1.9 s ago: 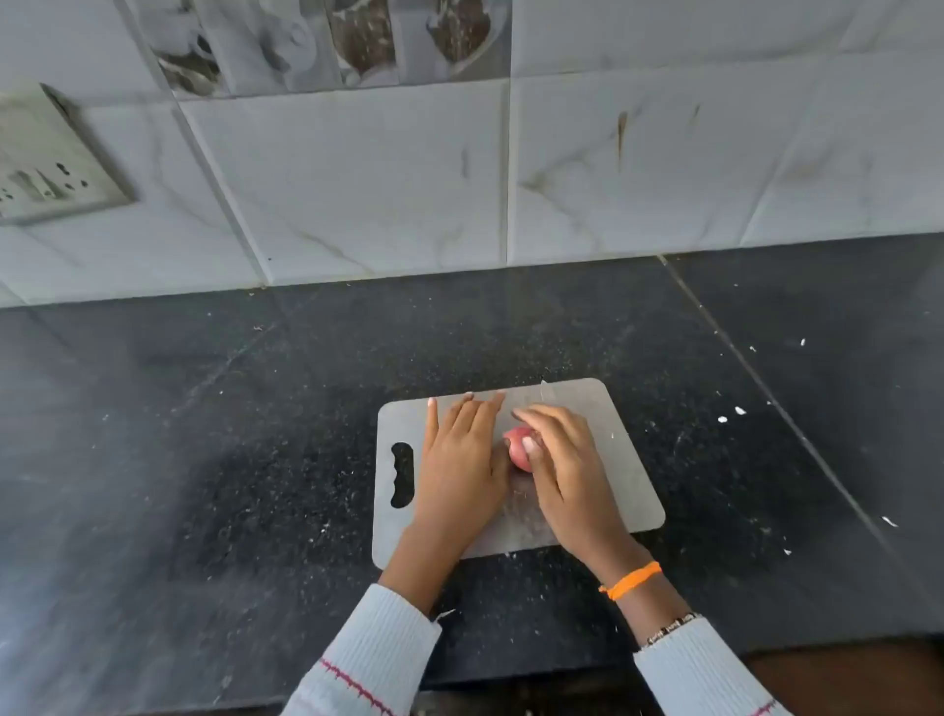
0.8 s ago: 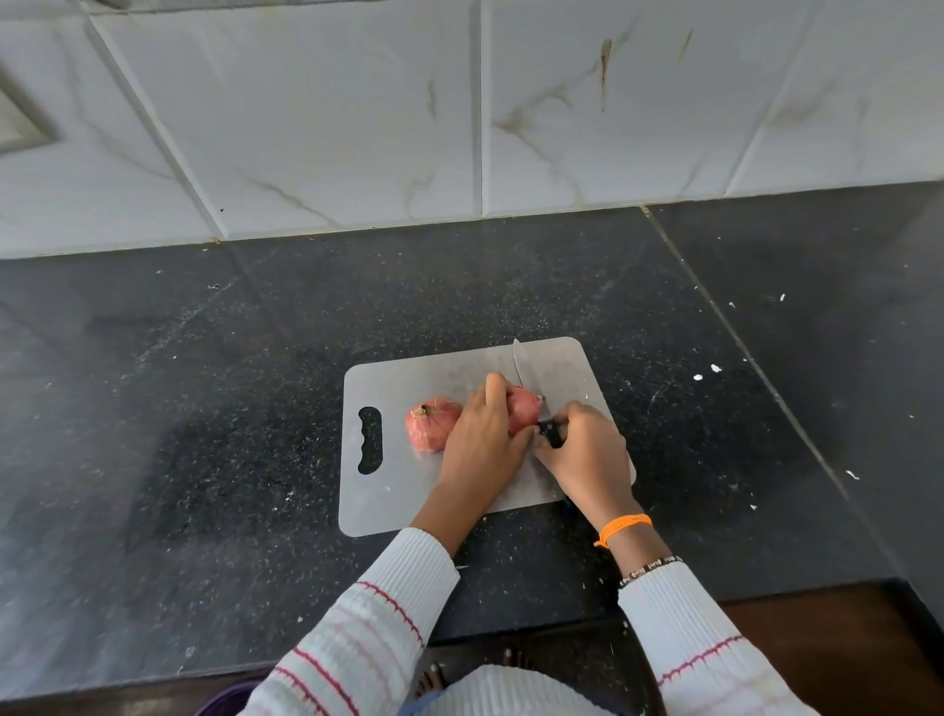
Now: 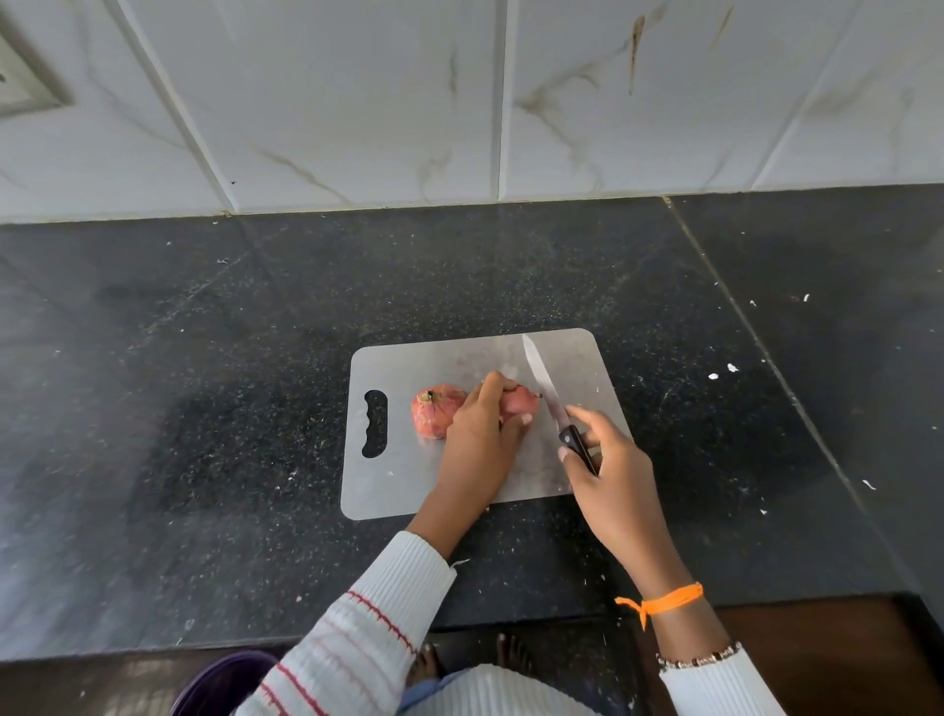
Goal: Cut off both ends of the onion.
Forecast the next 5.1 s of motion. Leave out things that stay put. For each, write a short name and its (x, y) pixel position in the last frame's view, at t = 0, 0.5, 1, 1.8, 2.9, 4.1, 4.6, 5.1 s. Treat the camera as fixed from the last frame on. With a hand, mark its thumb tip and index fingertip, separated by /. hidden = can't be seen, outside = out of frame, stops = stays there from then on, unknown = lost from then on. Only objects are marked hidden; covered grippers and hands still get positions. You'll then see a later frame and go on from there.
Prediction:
black-handled kitchen knife: (563, 422) (562, 439) (548, 411) (544, 413) (561, 383) (585, 381) (597, 383) (570, 385)
left hand: (524, 412)/(517, 391) (531, 414)/(524, 391) (526, 408)/(522, 383) (527, 410)/(524, 386) (514, 431)/(525, 384) (518, 430)/(520, 385) (532, 416)/(524, 369) (531, 421)/(531, 375)
right hand: (561, 444)/(561, 404) (564, 463)/(563, 415) (558, 454)/(559, 388) (557, 456)/(553, 406) (542, 398)/(547, 388) (565, 395)/(570, 388) (581, 397)/(584, 387) (557, 407)/(563, 406)

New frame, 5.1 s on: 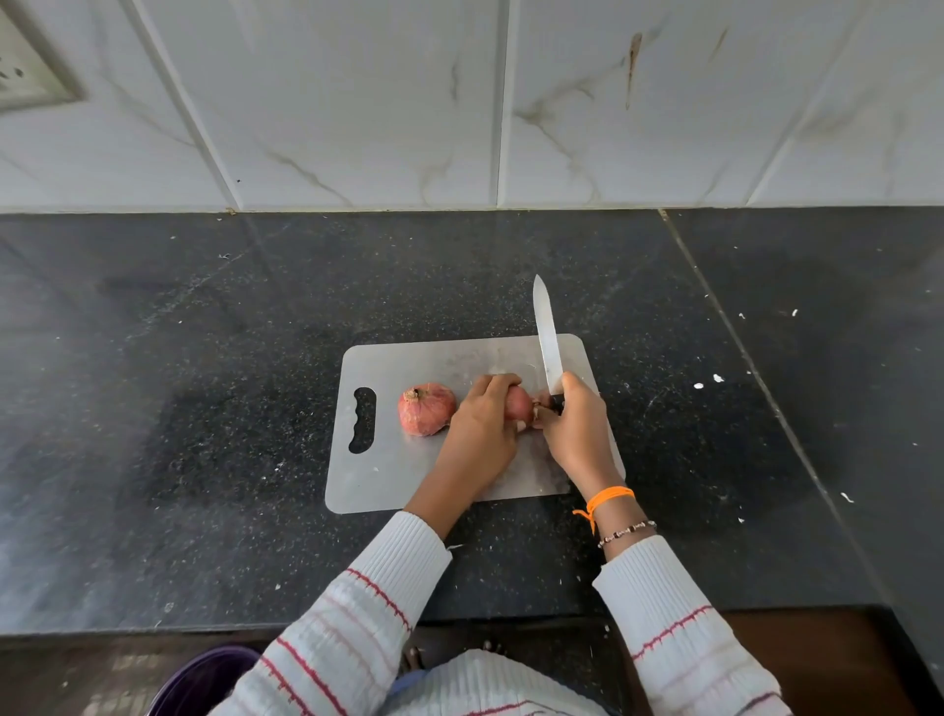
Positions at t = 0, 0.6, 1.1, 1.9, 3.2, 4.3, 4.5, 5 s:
black-handled kitchen knife: (555, 387) (587, 367) (592, 377) (557, 431) (540, 438) (524, 422) (531, 418) (544, 421)
left hand: (515, 420)/(517, 376) (531, 416)/(491, 389) (527, 415)/(518, 375) (491, 387)/(497, 382) (505, 413)/(505, 374) (488, 404)/(501, 378) (507, 416)/(496, 384) (521, 422)/(521, 398)
right hand: (542, 409)/(547, 407) (570, 384)/(571, 382) (560, 392)/(576, 393) (547, 436)/(549, 400) (541, 461)/(537, 409) (529, 472)/(528, 414) (535, 450)/(533, 398) (543, 425)/(540, 381)

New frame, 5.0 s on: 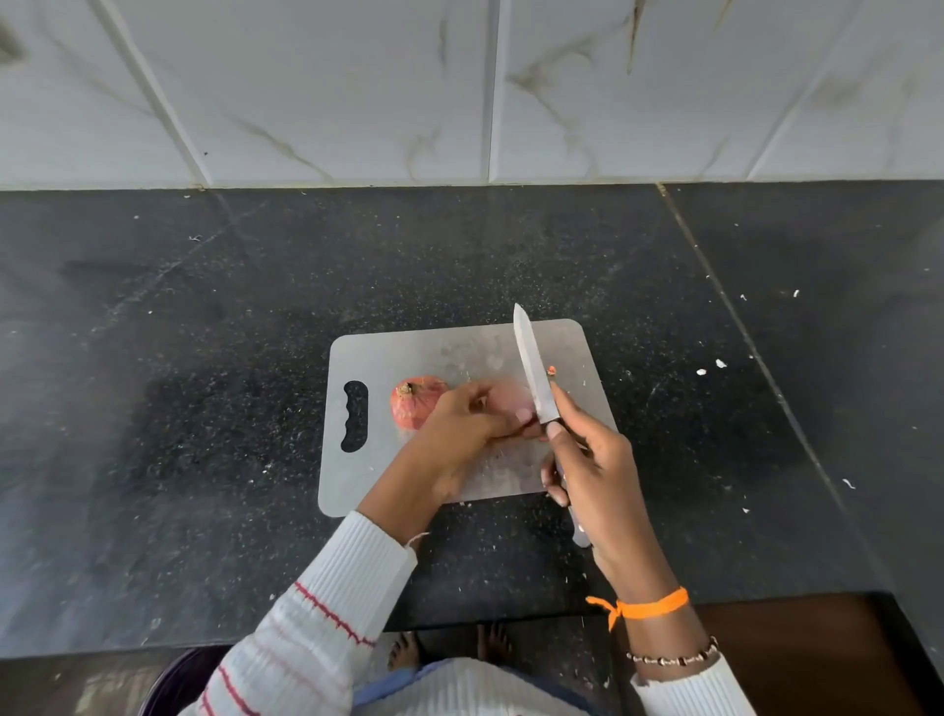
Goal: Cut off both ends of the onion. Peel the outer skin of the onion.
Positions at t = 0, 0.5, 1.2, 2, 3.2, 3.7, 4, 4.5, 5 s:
small red onion: (507, 403) (509, 389) (495, 363) (484, 385) (479, 404) (498, 402) (507, 404) stops
black-handled kitchen knife: (549, 418) (554, 408) (529, 402) (543, 393) (509, 360) stops
left hand: (525, 419)/(522, 393) (506, 371)/(521, 382) (489, 339)/(512, 359) (470, 357)/(488, 376) (467, 375)/(488, 392) (466, 377)/(500, 395) (474, 396)/(476, 394) (469, 392)/(457, 399) (480, 394)/(484, 385)
right hand: (548, 422)/(545, 376) (557, 415)/(550, 357) (528, 443)/(539, 367) (537, 403)/(544, 384) (487, 399)/(488, 390) (486, 406)/(497, 382) (482, 427)/(501, 385) (492, 437)/(505, 393) (505, 434)/(503, 384)

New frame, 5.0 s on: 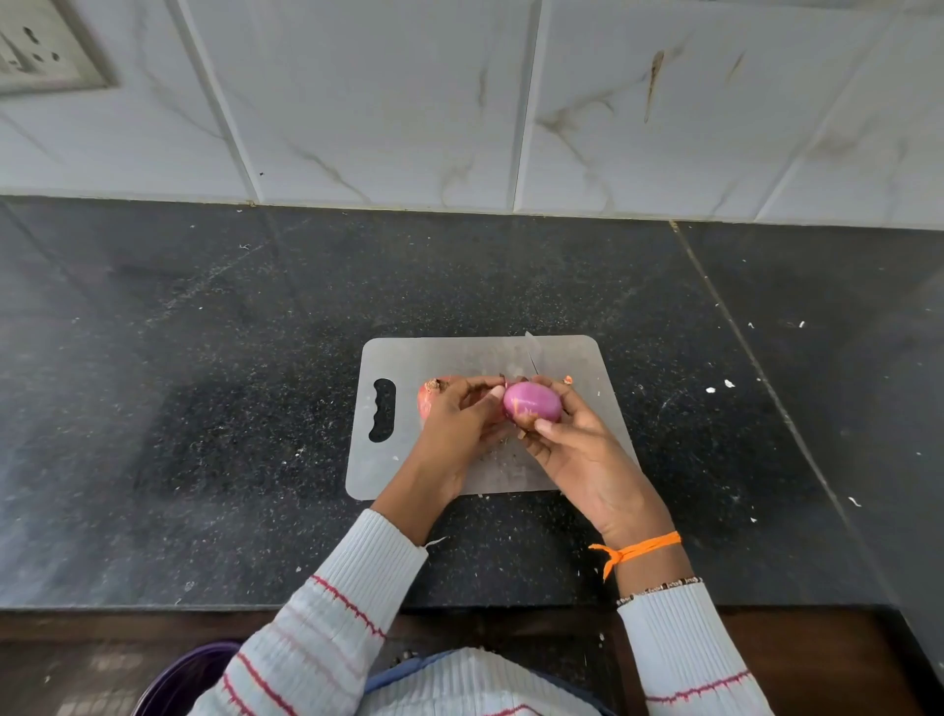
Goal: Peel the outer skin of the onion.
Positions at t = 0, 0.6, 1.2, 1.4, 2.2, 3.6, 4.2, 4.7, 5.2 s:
small red onion: (531, 403) (551, 399) (542, 409) (535, 411) (534, 416) (535, 411) (527, 418) (545, 417) (536, 425)
left hand: (504, 391)/(507, 384) (500, 400)/(493, 390) (539, 405)/(524, 388) (513, 391)/(510, 395) (496, 384)/(497, 390) (535, 414)/(529, 381) (504, 389)/(514, 383) (546, 406)/(542, 389) (487, 384)/(494, 388)
right hand: (528, 423)/(526, 381) (561, 401)/(541, 375) (517, 436)/(528, 386) (517, 438)/(525, 387) (527, 437)/(530, 389) (551, 413)/(529, 399) (544, 415)/(524, 403) (546, 418)/(534, 396) (543, 427)/(526, 401)

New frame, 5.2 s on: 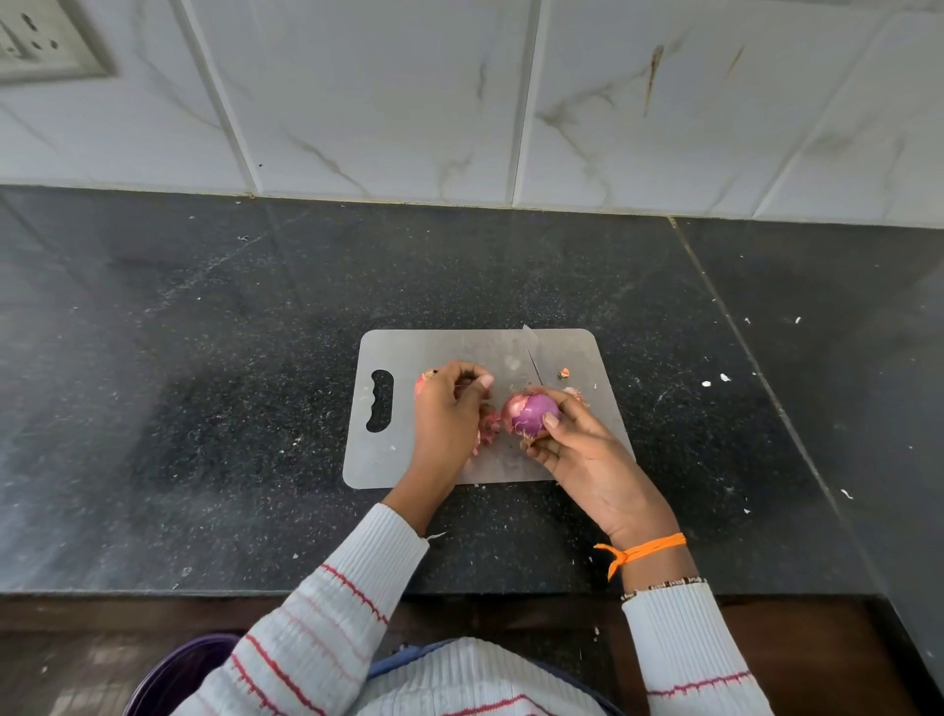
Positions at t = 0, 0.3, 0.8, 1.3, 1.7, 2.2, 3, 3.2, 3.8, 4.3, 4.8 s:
left hand: (484, 374)/(491, 378) (542, 404)/(534, 382) (504, 383)/(512, 389) (535, 398)/(542, 378) (547, 426)/(545, 404) (497, 385)/(510, 381) (508, 392)/(521, 390) (557, 447)/(549, 372) (525, 399)/(537, 385) (504, 385)/(516, 382) (544, 401)/(549, 368)
right hand: (539, 417)/(523, 391) (537, 421)/(521, 393) (525, 430)/(514, 400) (544, 430)/(536, 399) (537, 441)/(533, 401) (553, 431)/(547, 401) (545, 422)/(523, 412) (559, 406)/(535, 410) (551, 407)/(529, 405) (559, 404)/(536, 404) (559, 405)/(536, 402)

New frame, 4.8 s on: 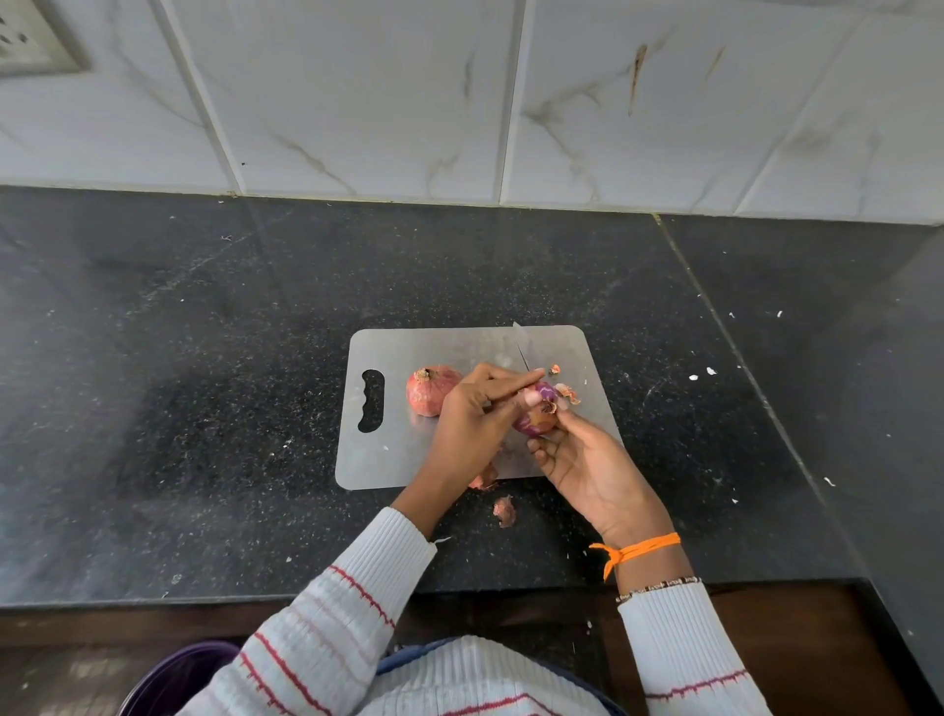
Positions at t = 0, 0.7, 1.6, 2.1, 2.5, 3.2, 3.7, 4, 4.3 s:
small red onion: (537, 409) (539, 406) (531, 417) (518, 420) (531, 413) (535, 414) (544, 401) stops
left hand: (536, 398)/(541, 365) (486, 386)/(504, 377) (533, 402)/(537, 384) (503, 388)/(510, 385) (504, 385)/(517, 383) (499, 384)/(518, 381) (500, 382)/(511, 366) (507, 360)/(531, 370) (515, 391)/(526, 382)
right hand: (551, 402)/(529, 399) (556, 401)/(534, 399) (540, 410)/(523, 405) (531, 415)/(512, 408) (551, 400)/(525, 398) (552, 399)/(531, 401) (563, 389)/(536, 386) stops

